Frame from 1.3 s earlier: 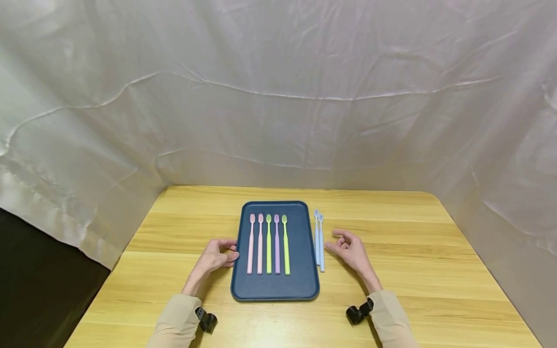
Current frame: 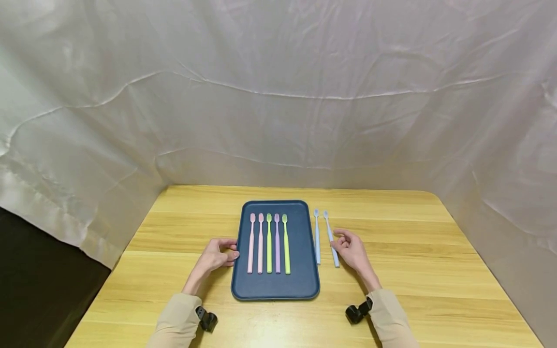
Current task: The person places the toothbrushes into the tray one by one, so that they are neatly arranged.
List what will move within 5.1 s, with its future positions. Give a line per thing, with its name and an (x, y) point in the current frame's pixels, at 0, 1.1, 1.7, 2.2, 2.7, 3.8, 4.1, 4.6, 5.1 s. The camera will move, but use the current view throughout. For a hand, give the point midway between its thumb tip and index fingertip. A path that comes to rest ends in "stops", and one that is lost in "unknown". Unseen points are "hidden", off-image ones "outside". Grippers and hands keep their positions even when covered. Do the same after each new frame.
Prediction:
light blue toothbrush: (332, 239) (333, 237) (334, 237) (334, 236) (335, 235) (328, 232) (322, 235) (311, 240) (306, 240)
right hand: (334, 237) (335, 240) (337, 240) (336, 238) (337, 238) (329, 236) (322, 240) (311, 245) (307, 246)

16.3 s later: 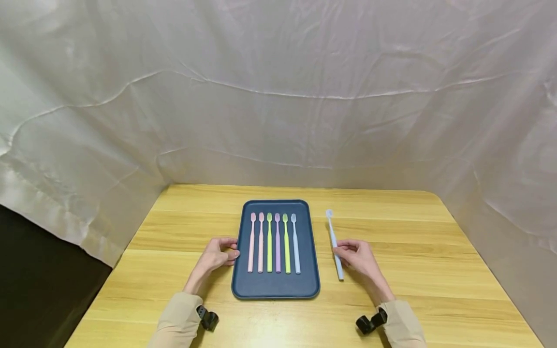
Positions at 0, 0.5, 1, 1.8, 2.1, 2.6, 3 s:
light blue toothbrush: (335, 245) (328, 243) (322, 242) (309, 242) (307, 243) stops
right hand: (336, 247) (328, 246) (322, 245) (310, 247) (308, 246) stops

